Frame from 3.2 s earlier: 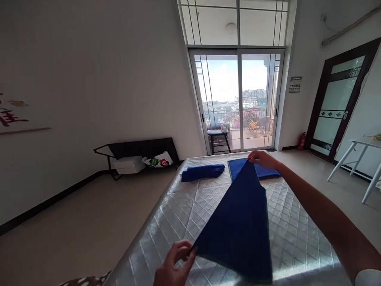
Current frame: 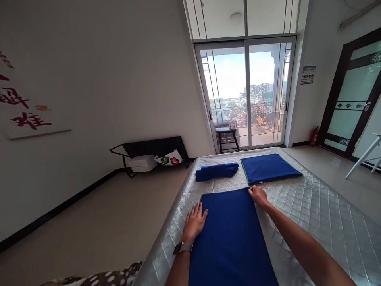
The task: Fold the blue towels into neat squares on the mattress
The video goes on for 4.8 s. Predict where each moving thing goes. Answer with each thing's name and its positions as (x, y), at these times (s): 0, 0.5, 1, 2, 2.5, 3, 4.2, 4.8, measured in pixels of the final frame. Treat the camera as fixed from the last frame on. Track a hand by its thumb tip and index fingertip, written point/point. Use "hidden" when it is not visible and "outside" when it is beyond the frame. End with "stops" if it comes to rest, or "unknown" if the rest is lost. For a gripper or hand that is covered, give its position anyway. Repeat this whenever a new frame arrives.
blue towel with green trim: (229, 232) (236, 229) (237, 232) stops
left hand: (206, 211)/(201, 203) (208, 219)/(205, 221) (203, 251)/(200, 241) outside/(205, 278) (258, 224)/(254, 211) (217, 239)/(207, 226) (218, 210)/(212, 203) (220, 209)/(213, 202)
right hand: (250, 190)/(251, 192) (257, 204)/(257, 203) (282, 272)/(274, 270) (256, 237)/(256, 219) (260, 237)/(260, 219) (259, 231)/(260, 215) (251, 210)/(253, 198) (247, 194)/(250, 186)

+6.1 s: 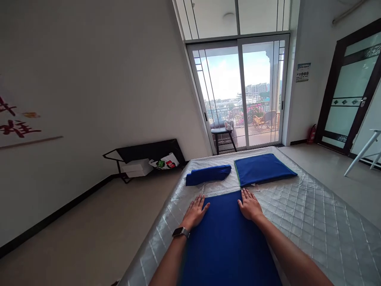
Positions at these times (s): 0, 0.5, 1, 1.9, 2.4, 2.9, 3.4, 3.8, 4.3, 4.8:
left hand: (207, 202)/(203, 195) (245, 201)/(242, 193) unknown

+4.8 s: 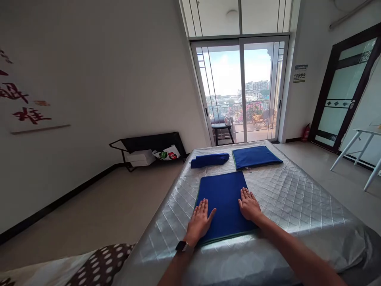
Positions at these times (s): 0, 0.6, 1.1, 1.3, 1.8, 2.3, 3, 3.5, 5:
left hand: (214, 209)/(208, 200) (217, 209)/(207, 201) (233, 217)/(228, 205) (211, 226)/(206, 212) (206, 226)/(203, 214) (244, 207)/(242, 197) (205, 213)/(196, 205) (227, 191)/(219, 185) (210, 192)/(203, 187)
right hand: (239, 198)/(241, 188) (241, 211)/(243, 199) stops

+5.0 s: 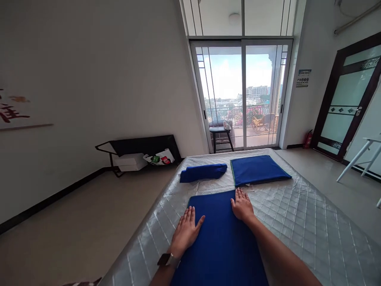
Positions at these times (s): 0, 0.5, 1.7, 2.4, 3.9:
left hand: (202, 218)/(193, 208) (237, 197)/(235, 191) (208, 200)/(199, 195) (197, 224)/(190, 214) (197, 247)/(188, 231)
right hand: (232, 198)/(236, 188) (234, 200)/(235, 189) (233, 210)/(237, 198) (233, 209)/(237, 197) (238, 230)/(241, 213)

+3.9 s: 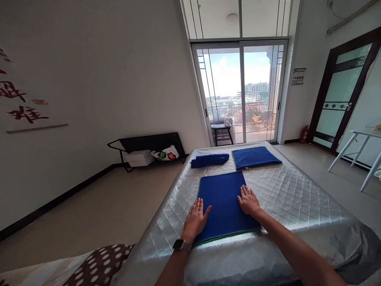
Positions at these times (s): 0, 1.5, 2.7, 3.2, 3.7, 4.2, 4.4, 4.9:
left hand: (209, 207)/(201, 200) (203, 221)/(198, 210) (204, 218)/(198, 209) (234, 196)/(231, 189) (207, 195)/(201, 189) (206, 196)/(201, 191) (206, 197)/(201, 192) (237, 179)/(235, 175)
right hand: (238, 195)/(240, 186) (241, 214)/(244, 201) (238, 197)/(240, 188) (237, 194)/(241, 185) (235, 192)/(239, 184) (234, 177)/(237, 172) stops

